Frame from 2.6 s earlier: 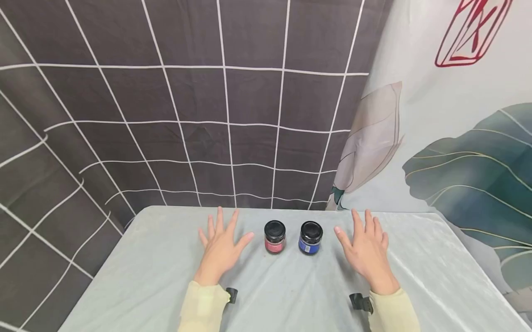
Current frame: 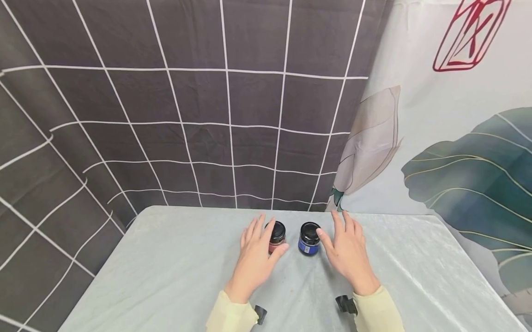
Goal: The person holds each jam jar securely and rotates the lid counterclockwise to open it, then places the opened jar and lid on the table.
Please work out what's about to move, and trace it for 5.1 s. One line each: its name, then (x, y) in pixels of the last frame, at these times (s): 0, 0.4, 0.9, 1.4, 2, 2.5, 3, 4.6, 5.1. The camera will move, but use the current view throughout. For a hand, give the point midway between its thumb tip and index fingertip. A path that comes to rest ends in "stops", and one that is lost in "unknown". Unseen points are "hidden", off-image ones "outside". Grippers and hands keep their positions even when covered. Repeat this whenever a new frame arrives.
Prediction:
left hand: (284, 232) (287, 232) (283, 232) (280, 234) (275, 232) (276, 233) (279, 238) (276, 238) (274, 237)
right hand: (330, 220) (328, 219) (322, 221) (314, 222) (300, 222) (289, 221) (280, 221) (270, 227) (272, 229)

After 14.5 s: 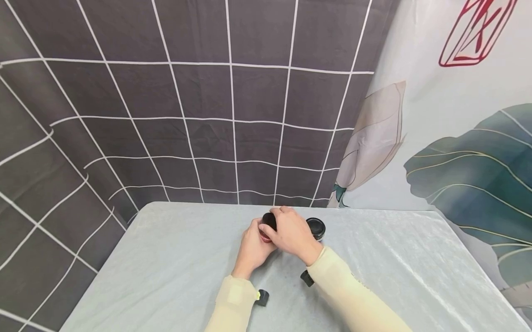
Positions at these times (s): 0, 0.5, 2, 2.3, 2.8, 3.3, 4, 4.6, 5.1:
glass jam jar with red label: (266, 235) (266, 234) (264, 232) (264, 231) (264, 229) (263, 228) (261, 227) (258, 225) (255, 225)
black jar lid with white underside: (270, 221) (270, 222) (271, 219) (272, 218) (274, 216) (276, 215) (280, 215) (280, 218) (278, 221)
left hand: (275, 230) (275, 231) (274, 230) (274, 229) (272, 230) (268, 231) (266, 229) (262, 228) (261, 227)
right hand: (269, 220) (269, 220) (268, 217) (268, 216) (271, 214) (274, 214) (278, 215) (281, 215) (280, 220)

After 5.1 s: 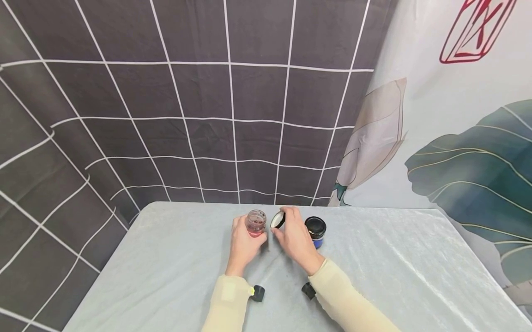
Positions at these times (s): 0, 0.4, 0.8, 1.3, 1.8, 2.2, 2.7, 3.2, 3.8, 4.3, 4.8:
black jar lid with white underside: (278, 220) (276, 224) (276, 227) (275, 228) (274, 230) stops
right hand: (280, 219) (278, 222) (277, 225) (275, 227) (274, 229) (276, 231) (277, 233) (277, 233) (277, 234) (278, 235) (277, 230)

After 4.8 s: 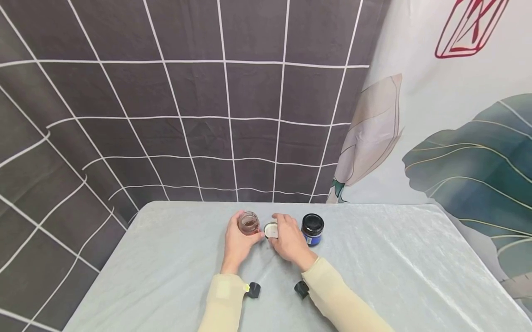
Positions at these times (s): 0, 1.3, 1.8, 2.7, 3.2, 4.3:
left hand: (255, 223) (250, 214) (254, 211) (269, 211) (281, 214) (303, 227)
right hand: (275, 228) (278, 220) (282, 217) (295, 210) (302, 210) (311, 212)

